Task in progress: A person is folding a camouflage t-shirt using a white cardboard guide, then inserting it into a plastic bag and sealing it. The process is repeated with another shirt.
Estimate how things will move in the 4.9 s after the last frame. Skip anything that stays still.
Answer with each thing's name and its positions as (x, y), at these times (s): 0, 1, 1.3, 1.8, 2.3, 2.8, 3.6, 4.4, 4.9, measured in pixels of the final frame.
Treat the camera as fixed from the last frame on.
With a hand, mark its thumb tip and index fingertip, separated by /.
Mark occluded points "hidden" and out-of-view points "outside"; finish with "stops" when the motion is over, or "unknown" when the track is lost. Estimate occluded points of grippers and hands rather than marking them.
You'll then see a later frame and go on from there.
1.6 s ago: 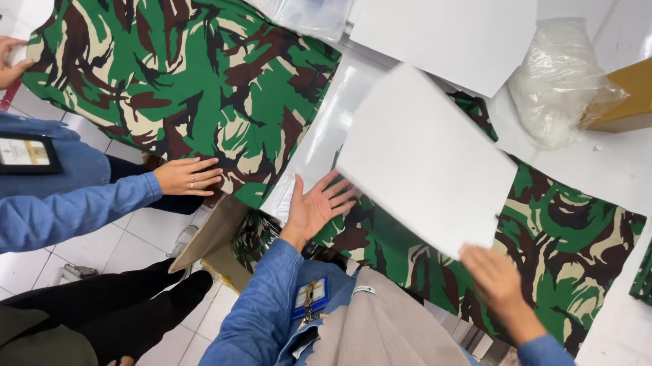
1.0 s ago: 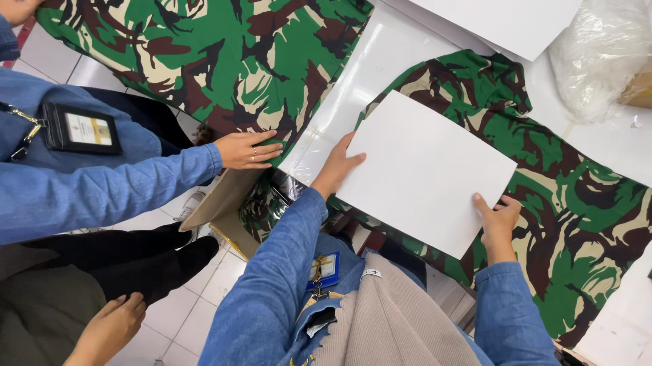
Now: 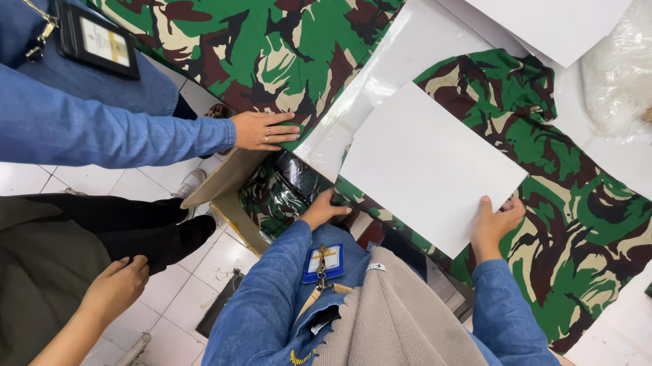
camouflage t-shirt: (530, 183) (544, 218) (554, 214) (555, 214) (553, 197) (569, 192) (543, 188) (546, 191) (536, 194)
white cardboard guide: (430, 168) (448, 153) (448, 153) (448, 153) (448, 153) (448, 153) (418, 112) (387, 123) (385, 114)
left hand: (355, 217)/(350, 197) (387, 179)/(393, 168) (391, 167)/(390, 168) (385, 168)/(391, 157) (389, 165)/(390, 144) (405, 167)/(396, 145) (413, 171)/(433, 125) (407, 96)/(401, 88) (386, 156)/(381, 155)
right hand: (486, 204)/(516, 205) (414, 239)/(430, 219) (475, 276)/(474, 258) (592, 320)/(591, 323) (617, 313)/(650, 319) (459, 175)/(463, 169) (465, 154)/(466, 139) (397, 172)/(414, 160) (406, 159)/(405, 159)

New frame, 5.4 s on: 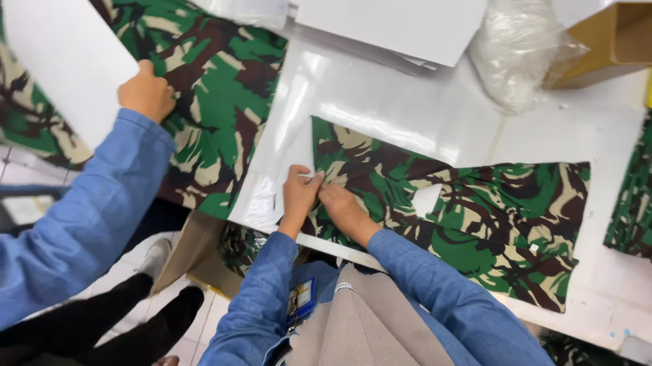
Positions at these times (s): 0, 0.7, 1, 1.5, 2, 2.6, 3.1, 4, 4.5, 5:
camouflage t-shirt: (446, 211) (439, 215) (445, 211) (427, 216) (423, 209) (440, 214) (414, 208) (403, 218) (445, 223) (361, 191)
white cardboard guide: (303, 153) (290, 160) (292, 163) (297, 160) (301, 154) (305, 155) (266, 153) (270, 172) (299, 175) hidden
small clear plastic clip: hidden hidden hidden (308, 189) (282, 190) (290, 189) (313, 175) (372, 187) (372, 187) hidden
left hand: (321, 180)/(308, 180) (315, 192)/(302, 186) (318, 189)/(305, 184) (319, 191)/(306, 182) (316, 189)/(304, 180) (316, 189)/(303, 179) (288, 193)/(281, 177) (397, 232)/(397, 203) (414, 238)/(428, 210) (334, 223)/(315, 220)
right hand: (321, 200)/(318, 201) (593, 53)/(603, 54) (602, 29)/(602, 26) (340, 189)/(339, 189) (317, 176)/(316, 176) (319, 180)/(318, 184) (486, 162)/(477, 147) (521, 247)/(535, 258) (524, 251)/(520, 216) (391, 179)/(411, 157)

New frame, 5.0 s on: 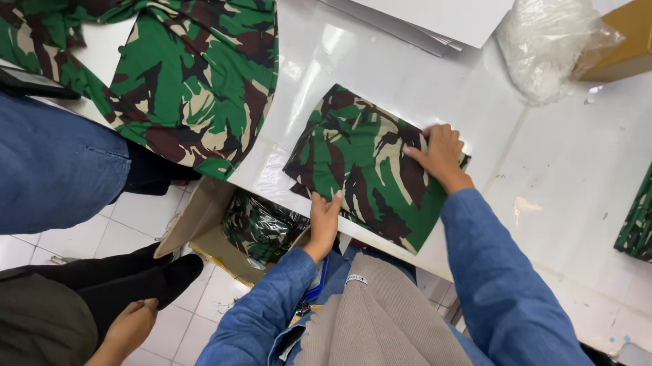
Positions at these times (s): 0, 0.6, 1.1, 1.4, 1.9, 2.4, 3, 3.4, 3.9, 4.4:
camouflage t-shirt: (372, 168) (390, 184) (384, 172) (384, 174) (395, 190) stops
small clear plastic clip: hidden hidden hidden hidden hidden hidden hidden hidden (556, 77) (464, 131)
left hand: (342, 196)/(322, 193) (351, 128)/(342, 125) (326, 124)/(327, 129) (337, 128)/(325, 125) (372, 121)/(367, 109) (429, 151)/(435, 124) (453, 148)/(444, 148) (443, 143)/(439, 139) (444, 141)/(445, 137) (454, 139)/(453, 138)
right hand: (405, 158)/(427, 137) (424, 121)/(431, 119) (427, 104)/(434, 108) (434, 114)/(443, 121) (453, 156)/(467, 155) (458, 132)/(468, 135) (456, 147)/(454, 147) (522, 104)/(521, 105) (551, 84)/(549, 89) (467, 132)/(463, 133)

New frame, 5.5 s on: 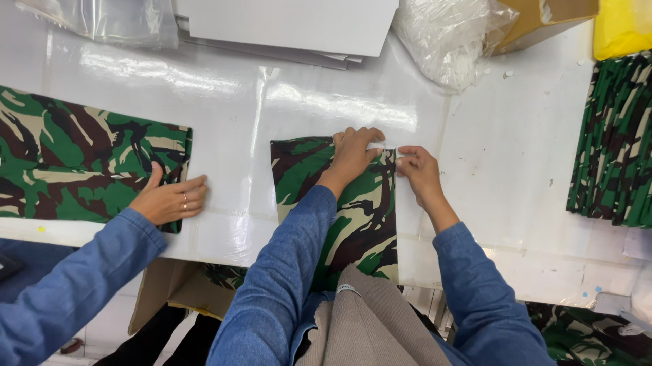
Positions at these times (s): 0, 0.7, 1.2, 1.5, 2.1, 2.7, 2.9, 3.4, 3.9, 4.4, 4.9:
camouflage t-shirt: (341, 216) (337, 223) (336, 230) (337, 227) (338, 227) (341, 225) (342, 225) (343, 233) (337, 235) (336, 227) (347, 207)
white cardboard guide: hidden hidden hidden hidden hidden (349, 148) (356, 150) (310, 164) (324, 157) (336, 151) (346, 146)
clear plastic bag with printed logo: (112, 20) (112, 20) (112, 20) (112, 20) (112, 20) (112, 20) (112, 20) (112, 20) (112, 20) (112, 20) outside
small clear plastic clip: hidden hidden hidden hidden hidden hidden hidden (314, 145) (300, 161) (297, 159) hidden
left hand: (381, 154)/(383, 147) (300, 181)/(286, 166) (294, 180)/(285, 161) (298, 178)/(297, 163) (289, 174)/(282, 169) (288, 159)/(283, 162) (293, 159)/(287, 152) (304, 164)/(305, 161) (302, 165)/(303, 161) (298, 160)/(300, 160) (162, 30)/(160, 26)
right hand: (397, 167)/(401, 155) (364, 165)/(362, 157) (338, 178)/(338, 155) (337, 174)/(337, 156) (344, 154)/(354, 160) (460, 113)/(468, 116) (454, 107)/(464, 111) (326, 144)/(322, 149) (306, 160)/(306, 163) (303, 163)/(303, 160) (387, 187)/(418, 168)

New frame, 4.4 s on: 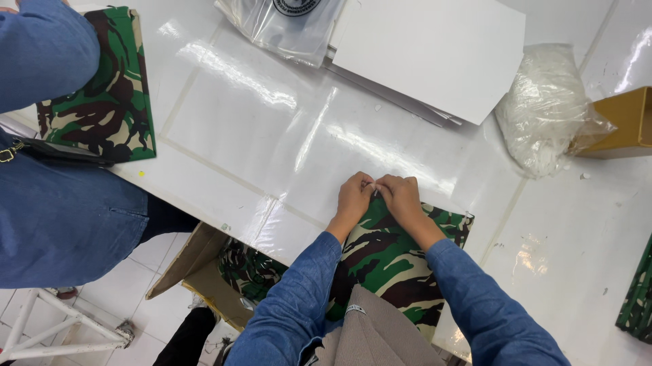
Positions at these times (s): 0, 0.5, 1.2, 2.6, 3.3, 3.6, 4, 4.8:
camouflage t-shirt: (395, 259) (403, 246) (402, 252) (483, 258) (469, 249) (461, 248) (500, 298) (446, 268)
white cardboard guide: (426, 191) (430, 190) (430, 189) (523, 218) (509, 195) (503, 193) (510, 258) (373, 258)
clear plastic bag with printed logo: (285, 22) outside outside (318, 351) (342, 192) (341, 171) (342, 170) (338, 162)
left hand: (375, 189)/(376, 189) (310, 53)/(311, 50) (337, 25)/(314, 30) (359, 353)/(346, 343) (386, 238)/(383, 205) (366, 246)/(371, 212) (361, 242)/(367, 219) (340, 248)/(331, 222)
right hand: (378, 193)/(378, 190) (447, 239)/(478, 232) (449, 245)/(469, 241) (396, 263)/(373, 259) (483, 214)/(505, 208) (496, 261)/(528, 266) (551, 289)/(550, 282) (395, 322)/(381, 295)

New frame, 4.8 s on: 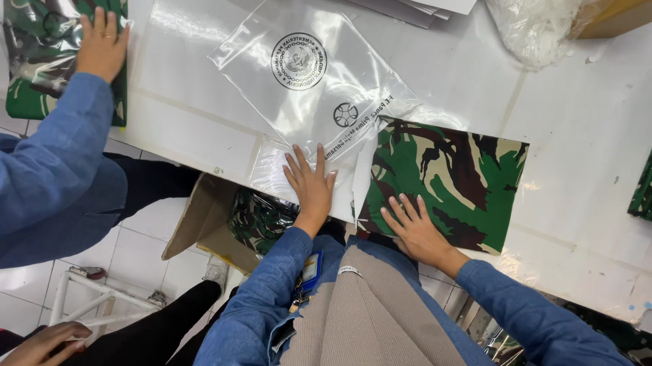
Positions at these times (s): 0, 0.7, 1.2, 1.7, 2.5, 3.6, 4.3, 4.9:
camouflage t-shirt: (446, 185) (429, 165) (403, 164) (373, 192) (416, 141) (423, 114) (424, 117) (423, 120)
white cardboard guide: (364, 173) (353, 140) (364, 126) (373, 114) (438, 68) hidden hidden hidden
clear plastic bag with printed logo: (316, 81) (305, 83) (297, 94) (375, 67) (416, 142) (423, 121) (423, 124) (422, 127)
left hand: (334, 179)/(321, 152) (332, 175)/(332, 153) (341, 183)/(298, 174) (325, 143)/(318, 132) (352, 206)/(348, 200) (364, 180)/(364, 184) (348, 203)/(347, 176) (347, 211)/(348, 206)
right hand: (399, 244)/(382, 219) (407, 202)/(389, 187) (397, 101)/(400, 72) (430, 151)/(430, 152) (455, 232)/(456, 227) (383, 200)/(382, 202) (400, 263)/(400, 258) (355, 212)/(353, 207)

